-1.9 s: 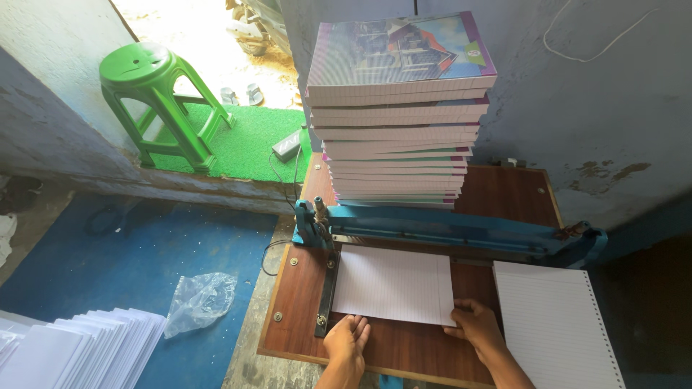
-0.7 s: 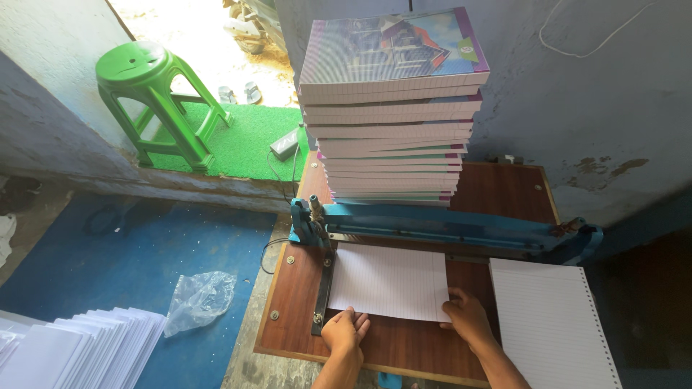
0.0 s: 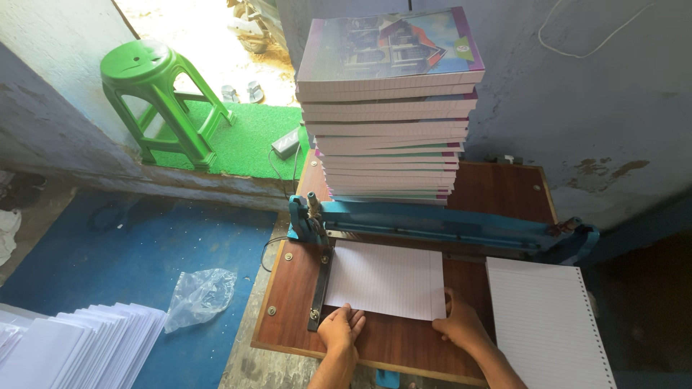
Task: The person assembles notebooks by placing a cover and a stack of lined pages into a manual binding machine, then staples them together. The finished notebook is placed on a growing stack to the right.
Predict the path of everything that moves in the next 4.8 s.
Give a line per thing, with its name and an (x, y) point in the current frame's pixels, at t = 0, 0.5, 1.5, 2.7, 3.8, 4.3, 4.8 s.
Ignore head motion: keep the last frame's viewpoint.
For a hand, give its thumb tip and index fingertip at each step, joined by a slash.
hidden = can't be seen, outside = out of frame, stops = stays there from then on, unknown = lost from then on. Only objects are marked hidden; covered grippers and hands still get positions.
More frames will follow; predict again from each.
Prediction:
lined pages with light blue back cover: (386, 280) (390, 279) (379, 277) (379, 279) (395, 299) (432, 293) (471, 295)
left hand: (344, 305)/(350, 308) (348, 304)/(353, 305) (339, 304)/(345, 306) (340, 304)/(344, 307) (381, 334)/(395, 310) (403, 311)/(419, 292) (436, 281)/(444, 282)
right hand: (436, 325)/(448, 289) (439, 324)/(451, 289) (425, 322)/(440, 288) (431, 300)/(443, 291) (453, 321)/(459, 327) (495, 295)/(478, 297) (516, 304)/(501, 296)

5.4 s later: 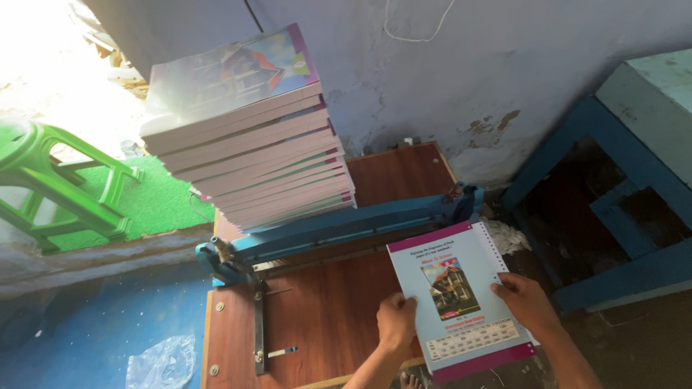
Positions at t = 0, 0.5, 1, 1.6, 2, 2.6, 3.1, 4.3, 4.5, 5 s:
lined pages with light blue back cover: (456, 299) (472, 292) (472, 290) (472, 291) (474, 291) (474, 288) (459, 273) stops
left hand: (413, 297)/(413, 302) (433, 288)/(429, 287) (433, 285)/(425, 280) (434, 288)/(423, 281) (435, 287)/(425, 282) (426, 275)/(421, 285) (364, 230)/(353, 245) (189, 133)/(180, 119) (191, 133)/(182, 121) (193, 129)/(180, 123)
right hand: (495, 287)/(495, 281) (508, 281)/(511, 270) (509, 280)/(511, 268) (511, 277)/(512, 265) (511, 276)/(512, 265) (521, 263)/(522, 258) (459, 212)/(462, 207) (259, 106)/(251, 88) (262, 103)/(260, 92) (260, 100)/(261, 93)

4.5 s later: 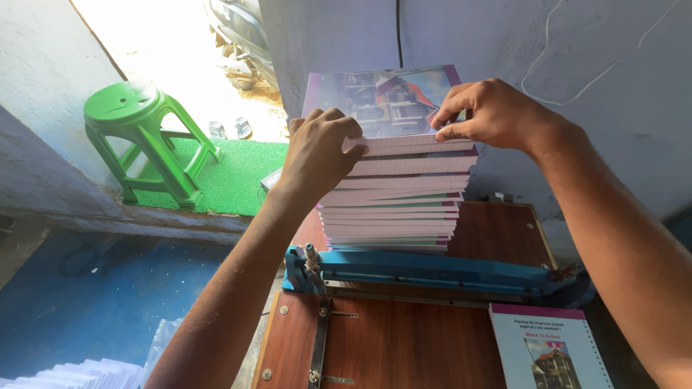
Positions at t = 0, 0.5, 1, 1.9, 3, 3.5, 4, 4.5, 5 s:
lined pages with purple house-picture front cover: (383, 103) (385, 103) (385, 102) (385, 94) (393, 82) (407, 36) (451, 90) (418, 285) (410, 314)
left hand: (364, 151)/(358, 138) (368, 149)/(357, 139) (374, 145)/(357, 141) (388, 114)/(400, 109) (321, 91)/(319, 91) (325, 23)/(316, 20) (348, 60)/(330, 47) (355, 278)/(352, 269) (356, 311)/(353, 306)
right hand: (439, 141)/(436, 129) (439, 138)/(437, 130) (439, 133)/(438, 128) (451, 117)/(448, 100) (473, 79)/(469, 68) (512, 15)/(507, 5) (604, 52)/(613, 45) (503, 282)/(494, 279) (475, 314)/(473, 305)

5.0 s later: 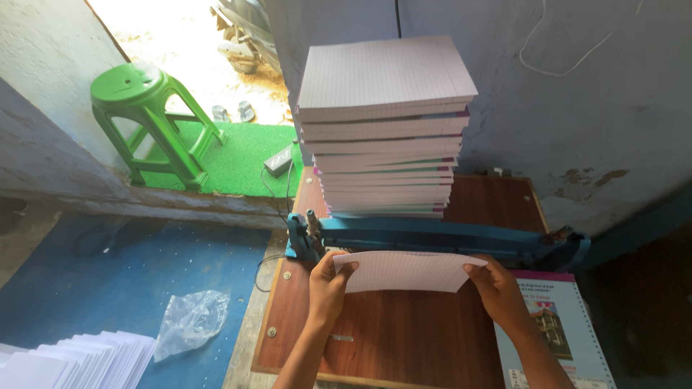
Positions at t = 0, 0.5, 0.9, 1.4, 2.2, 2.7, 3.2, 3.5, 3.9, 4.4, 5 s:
lined pages with purple house-picture front cover: (407, 271) (405, 277) (405, 273) (404, 268) (404, 273) (403, 293) (399, 299) (403, 301) (400, 295) (395, 291) (386, 291)
left hand: (356, 264)/(353, 260) (352, 272)/(347, 250) (350, 268)/(349, 252) (351, 263)/(352, 259) (351, 266)/(351, 264) (333, 310)/(350, 290) (347, 325)/(352, 310) (351, 329)/(354, 316) (349, 320)/(344, 298) (349, 323)/(350, 320) (355, 321)/(360, 321)
right hand: (467, 267)/(466, 260) (467, 277)/(462, 253) (461, 272)/(456, 265) (460, 269)/(455, 261) (477, 274)/(466, 277) (469, 309)/(466, 300) (458, 322)/(462, 316) (460, 322)/(464, 316) (455, 312)/(460, 304) (450, 307)/(454, 296) (440, 307)/(442, 296)

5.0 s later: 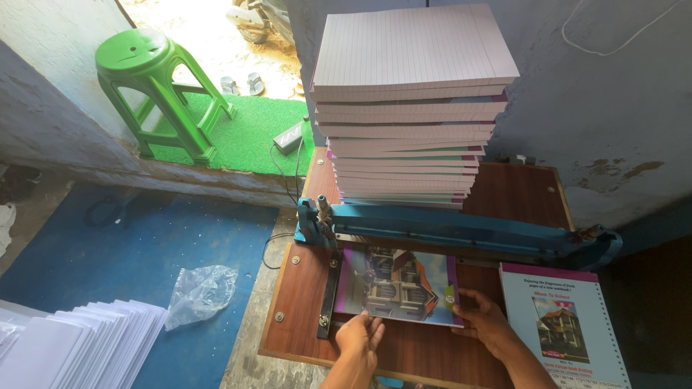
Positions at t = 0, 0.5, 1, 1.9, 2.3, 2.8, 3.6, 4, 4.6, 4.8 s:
left hand: (363, 313)/(369, 313) (362, 311)/(369, 311) (359, 311)/(363, 312) (358, 309)/(364, 311) (358, 311)/(363, 311) (358, 310)/(363, 312) (346, 309)/(352, 311) stops
right hand: (454, 305)/(456, 293) (434, 334)/(452, 295) (442, 330)/(458, 293) (447, 290)/(450, 280) (449, 285)/(453, 269) (442, 327)/(452, 300) (444, 328)/(449, 309) (445, 331)/(450, 308) (442, 329)/(448, 308) (439, 331)/(447, 306)

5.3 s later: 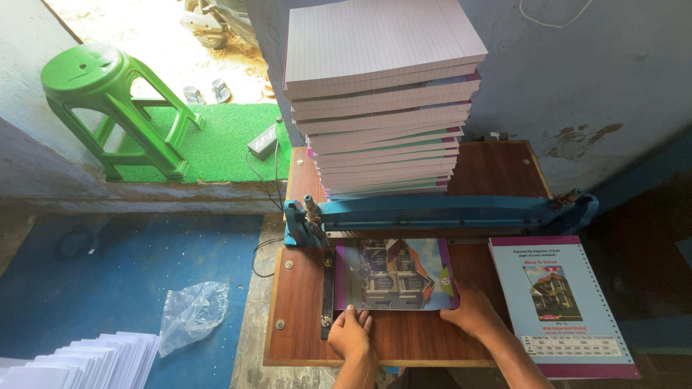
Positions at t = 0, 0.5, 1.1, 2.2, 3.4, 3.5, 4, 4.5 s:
lined pages with purple house-picture front cover: (394, 274) (391, 274) (390, 275) (410, 288) (506, 266) (518, 272) (567, 301) (569, 300)
left hand: (348, 307)/(354, 307) (347, 307)/(352, 307) (345, 307)/(350, 307) (417, 334)/(423, 304) (483, 252)/(485, 245) (491, 256)/(489, 250) (523, 287)/(521, 287) (528, 288)/(516, 278)
right hand: (443, 311)/(448, 285) (442, 309)/(446, 284) (437, 300)/(453, 282) (470, 305)/(462, 307) (546, 284)/(531, 269) (561, 288)/(553, 270) (606, 307)/(604, 298) (605, 305)/(608, 293)

